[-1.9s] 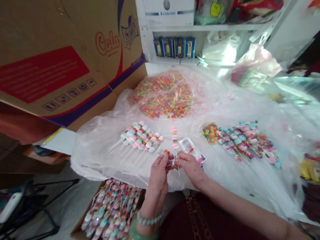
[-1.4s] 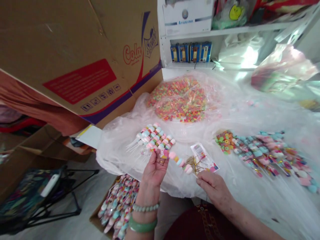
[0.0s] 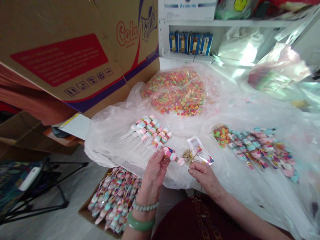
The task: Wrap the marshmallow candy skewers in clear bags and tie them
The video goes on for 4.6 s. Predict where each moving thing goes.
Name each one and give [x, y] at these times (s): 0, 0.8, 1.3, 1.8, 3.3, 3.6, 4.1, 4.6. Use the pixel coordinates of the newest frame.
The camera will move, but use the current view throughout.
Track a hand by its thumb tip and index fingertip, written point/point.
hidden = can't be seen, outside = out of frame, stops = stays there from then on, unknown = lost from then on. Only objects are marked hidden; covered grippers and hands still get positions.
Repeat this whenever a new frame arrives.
marshmallow candy skewer: [173, 157] [171, 155] [172, 155] [170, 155] [168, 156] [167, 153] [165, 149] [165, 152]
left hand: [164, 149]/[165, 148] [169, 150]/[170, 145] [164, 143]/[169, 146] [166, 148]/[166, 144] [160, 145]/[165, 146] [166, 147]/[170, 150] [176, 152]/[177, 152] [179, 157]/[181, 158]
right hand: [189, 170]/[192, 176] [186, 168]/[188, 172] [187, 170]/[189, 174] [187, 169]/[186, 173] [183, 169]/[185, 171] [181, 166]/[181, 169] [187, 167]/[184, 164] [185, 166]/[179, 167]

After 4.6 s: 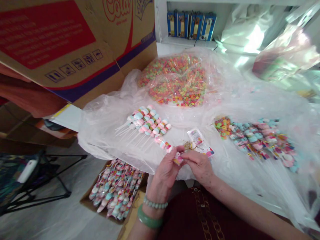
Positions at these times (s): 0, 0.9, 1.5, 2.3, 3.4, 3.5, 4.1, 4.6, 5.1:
marshmallow candy skewer: [163, 144] [176, 148] [167, 141] [174, 139] [185, 143] [188, 159] [187, 116] [184, 158] [262, 141]
clear printed candy bag: [165, 145] [175, 150] [167, 142] [174, 141] [185, 144] [187, 160] [186, 117] [185, 158] [262, 141]
gold twist tie: hidden hidden hidden [174, 151] [176, 153] [177, 149] [181, 131] [195, 160] hidden
left hand: [179, 148]/[181, 150] [182, 158]/[184, 169] [167, 151]/[168, 157] [175, 149]/[173, 158] [179, 151]/[178, 162] [183, 162]/[178, 173] [188, 133]/[184, 134] [195, 163]/[198, 154] [182, 148]/[181, 144]
right hand: [184, 158]/[179, 159] [179, 155]/[178, 149] [188, 139]/[187, 145] [177, 155]/[176, 158] [180, 157]/[179, 154] [182, 171]/[180, 167] [188, 130]/[186, 138] [199, 157]/[200, 162] [274, 139]/[272, 137]

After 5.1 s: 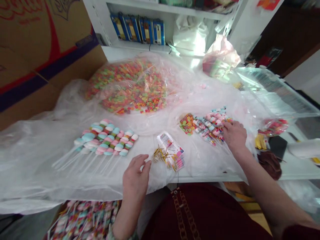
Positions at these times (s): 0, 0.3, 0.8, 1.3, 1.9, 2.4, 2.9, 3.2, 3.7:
marshmallow candy skewer: [220, 129] [217, 137] [210, 152] stops
clear printed candy bag: [220, 129] [217, 137] [211, 152] stops
clear printed candy bag: [170, 148] [170, 148] [170, 149] [170, 149] [122, 168] [95, 195] [82, 200] [106, 181] [120, 162]
marshmallow candy skewer: hidden hidden hidden hidden hidden [118, 151] [117, 152] [110, 160] [142, 159]
left hand: [150, 160]/[150, 155] [162, 162]/[165, 161] [163, 161]/[162, 152] [162, 160]/[161, 152] [133, 166]/[134, 169] [92, 187]/[97, 188] [87, 190]/[91, 194] [110, 172]/[113, 175] [111, 163]/[111, 162]
right hand: [225, 127]/[224, 125] [185, 148]/[183, 145] [177, 147]/[176, 148] [178, 144]/[179, 148] [141, 170]/[146, 171] [110, 175]/[114, 179] [118, 173]/[122, 174] [122, 180]/[128, 185] [161, 168]/[167, 176]

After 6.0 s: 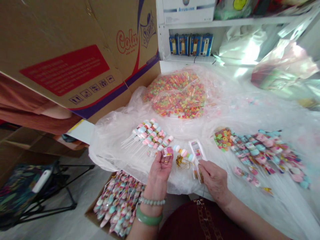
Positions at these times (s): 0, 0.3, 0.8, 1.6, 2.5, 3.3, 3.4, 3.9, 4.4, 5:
clear printed candy bag: hidden [166, 151] [165, 152] [166, 152] [162, 155] [163, 156] [162, 157] [160, 157] [161, 160] [161, 161]
marshmallow candy skewer: [183, 153] [183, 152] [183, 156] [182, 159] [181, 161] [179, 165] [179, 165] [181, 165] [180, 171] [181, 167]
right hand: [202, 165]/[198, 165] [203, 165]/[199, 163] [203, 169]/[199, 166] [201, 169]/[198, 171] [198, 171]/[197, 175] [194, 174]/[196, 178] [194, 174]/[196, 177] [196, 177]/[198, 181] [197, 187]/[199, 192] [196, 180]/[198, 186]

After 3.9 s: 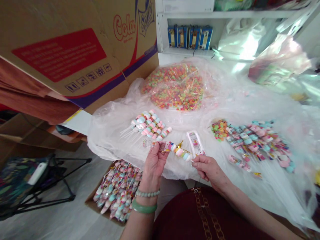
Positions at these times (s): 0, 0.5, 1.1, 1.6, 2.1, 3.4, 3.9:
left hand: [159, 142]/[159, 144] [159, 144]/[161, 148] [161, 145]/[161, 148] [159, 146]/[160, 148] [161, 145]/[162, 147] [174, 148]/[175, 150] [165, 144]/[172, 143]
right hand: [193, 163]/[194, 167] [193, 171]/[195, 176] [192, 165]/[194, 171] [193, 166]/[191, 168] [192, 170]/[193, 173] [193, 164]/[193, 171] [185, 161]/[187, 164]

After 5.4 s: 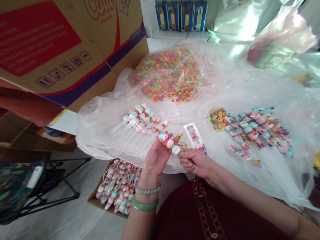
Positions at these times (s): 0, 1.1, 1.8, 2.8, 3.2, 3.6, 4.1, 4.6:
marshmallow candy skewer: [170, 143] [170, 147] [171, 146] [171, 144] [170, 145] [170, 147] [167, 146] [163, 147]
left hand: [159, 134]/[166, 133] [159, 136]/[161, 134] [162, 134]/[167, 136] [165, 136]/[171, 137] [161, 133]/[162, 134] [162, 134]/[166, 137] [161, 135]/[166, 137] [153, 134]/[160, 136]

